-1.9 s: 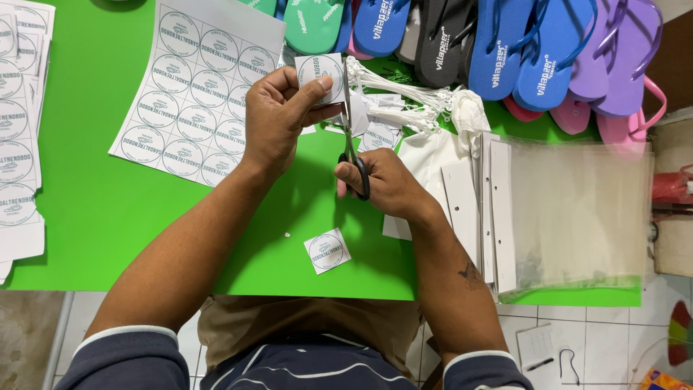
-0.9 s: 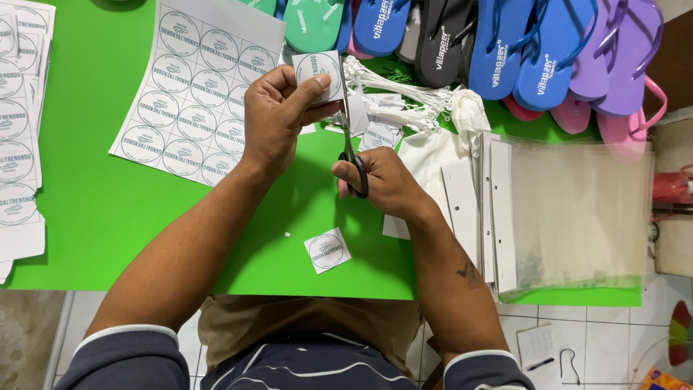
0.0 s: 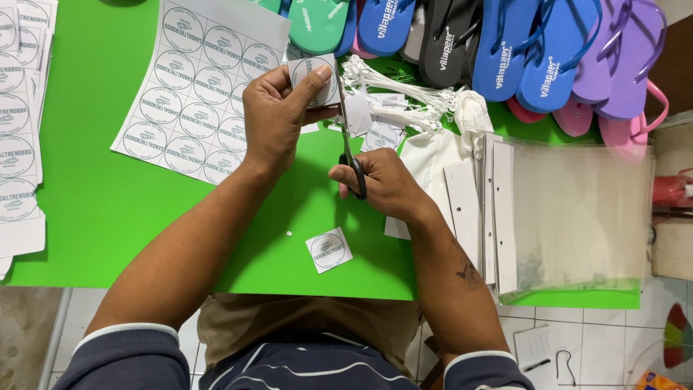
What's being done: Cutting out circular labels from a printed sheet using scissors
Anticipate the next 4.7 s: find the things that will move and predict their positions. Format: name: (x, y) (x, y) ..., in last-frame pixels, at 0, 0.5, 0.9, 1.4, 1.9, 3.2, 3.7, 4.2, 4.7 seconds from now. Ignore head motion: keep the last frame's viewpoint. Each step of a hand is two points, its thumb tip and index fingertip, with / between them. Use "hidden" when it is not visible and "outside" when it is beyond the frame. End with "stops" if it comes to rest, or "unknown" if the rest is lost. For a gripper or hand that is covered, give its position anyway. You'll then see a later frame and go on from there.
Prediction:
black-handled scissors: (345, 134) (344, 135) (345, 135) (348, 134) (352, 138) (358, 134) (358, 134) (426, 106) (442, 109)
square paper label with round logo: (313, 80) (311, 81) (311, 81) (308, 82) (326, 98) (338, 108) (336, 108) (334, 104) (358, 121)
left hand: (326, 71)/(317, 88) (325, 71)/(321, 83) (325, 72)/(323, 79) (319, 70)/(309, 88) (339, 90)/(324, 104) (350, 104)/(336, 111) (350, 103)/(338, 110) (350, 94)/(338, 103) (361, 111)/(351, 86)
right hand: (330, 171)/(344, 197) (331, 173)/(345, 198) (330, 172)/(344, 197) (338, 175)/(341, 197) (342, 171)/(344, 193) (343, 156)/(345, 188) (341, 155)/(343, 187) (418, 119)/(364, 126) (376, 125)/(406, 115)

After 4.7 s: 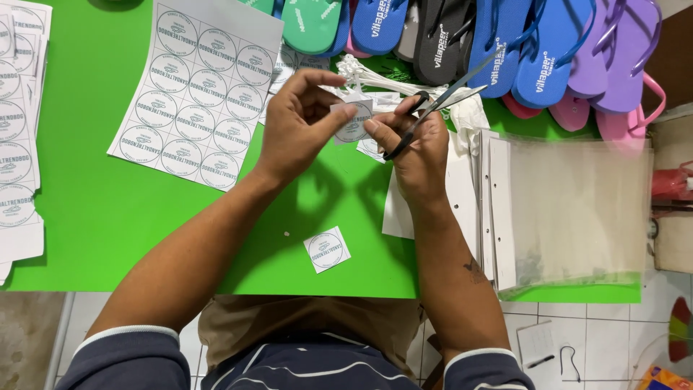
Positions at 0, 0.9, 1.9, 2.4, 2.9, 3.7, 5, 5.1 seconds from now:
black-handled scissors: (435, 106) (457, 105) (438, 111) (436, 112) (367, 125) (354, 134) stops
square paper label with round logo: (352, 119) (362, 105) (357, 105) (356, 109) (329, 77) stops
left hand: (354, 109)/(344, 85) (357, 117)/(349, 116) (360, 118)/(350, 121) (361, 118)/(351, 123) (340, 85)/(329, 95) stops
right hand: (370, 124)/(400, 112) (384, 111)/(411, 106) (366, 121)/(397, 109) (365, 123)/(394, 111) (346, 148)/(336, 164) (337, 157)/(346, 192) stops

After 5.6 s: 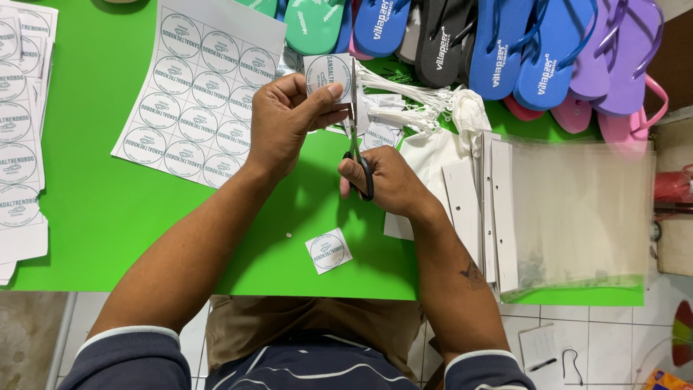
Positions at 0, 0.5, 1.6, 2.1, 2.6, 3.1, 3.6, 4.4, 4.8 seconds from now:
black-handled scissors: (354, 134) (353, 134) (346, 136) (346, 136) (347, 136) (346, 136) (347, 135) (347, 134) (391, 115)
square paper label with round logo: (328, 79) (327, 78) (315, 86) (315, 85) (314, 85) (314, 85) (316, 87) (318, 87) (329, 96)
left hand: (339, 88)/(327, 100) (337, 86)/(326, 99) (325, 76)/(323, 87) (324, 76)/(318, 92) (323, 75)/(319, 89) (324, 75)/(320, 91) (327, 77)/(320, 94) (330, 79)/(317, 99) (343, 89)/(336, 97)
right hand: (337, 156)/(346, 195) (335, 156)/(344, 194) (331, 170)/(345, 200) (330, 170)/(346, 199) (331, 170)/(348, 200) (331, 170)/(348, 200) (331, 169)/(347, 199) (331, 167)/(346, 197) (374, 135)/(353, 162)

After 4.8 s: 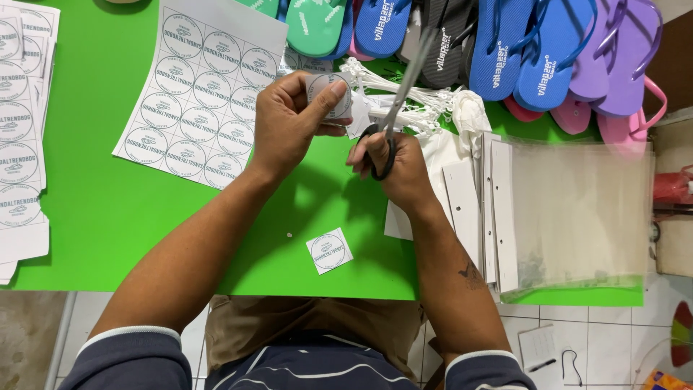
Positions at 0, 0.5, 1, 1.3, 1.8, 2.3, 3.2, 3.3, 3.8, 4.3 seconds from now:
black-handled scissors: (391, 115) (444, 115) (444, 103) (443, 103) (366, 126) (357, 134) stops
square paper label with round logo: (329, 96) (351, 117) (363, 108) (360, 110) (330, 77) stops
left hand: (343, 89)/(336, 97) (366, 128)/(356, 130) (314, 66)/(344, 95) (371, 118)/(361, 126) (339, 89)/(331, 97) stops
right hand: (374, 135)/(353, 162) (377, 120)/(407, 110) (384, 116)/(415, 112) (381, 117)/(414, 111) (347, 149)/(335, 163) (340, 156)/(339, 183) (341, 155)/(343, 187) stops

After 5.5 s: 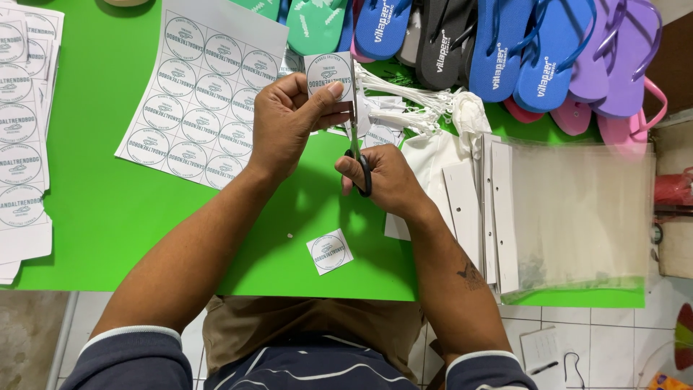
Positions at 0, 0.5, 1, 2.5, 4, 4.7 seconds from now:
black-handled scissors: (354, 132) (352, 133) (346, 135) (432, 119) (464, 112) (455, 112)
square paper label with round logo: (328, 78) (324, 81) (315, 87) (349, 104) (385, 111) (373, 114)
printed sheet of twelve round labels: (204, 93) (204, 93) (204, 93) (204, 93) (204, 93) (173, 109)
left hand: (341, 85)/(331, 96) (331, 82)/(307, 104) (324, 76)/(324, 90) (348, 88)/(350, 92) (363, 114)/(355, 114) (240, 78)/(248, 63)
right hand: (333, 156)/(346, 190) (332, 165)/(347, 192) (329, 170)/(345, 195) (357, 131)/(383, 118) (401, 108)/(431, 109) (394, 114)/(427, 114)

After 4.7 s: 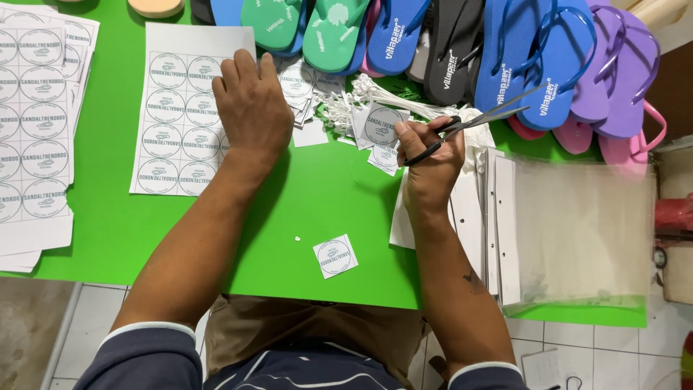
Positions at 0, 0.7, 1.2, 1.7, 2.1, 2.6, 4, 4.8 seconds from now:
black-handled scissors: (460, 126) (415, 132) (419, 129) (355, 95) (382, 117) (393, 122) (393, 120) (403, 128)
square paper label with round logo: (382, 125) (293, 73) (292, 85) stops
left hand: (257, 87)/(265, 73) (293, 78)/(278, 88) (394, 164)/(388, 136) (348, 113)/(358, 112) (370, 125)/(374, 133) (380, 127)/(382, 141) (380, 133)/(382, 144) (370, 120)/(364, 116)
right hand: (402, 126)/(433, 127) (397, 153)/(364, 144) (372, 149)/(404, 136) (364, 141)/(388, 126) (378, 132)/(375, 141) (402, 128)/(390, 164) (405, 131)/(384, 162) (369, 140)/(382, 142)

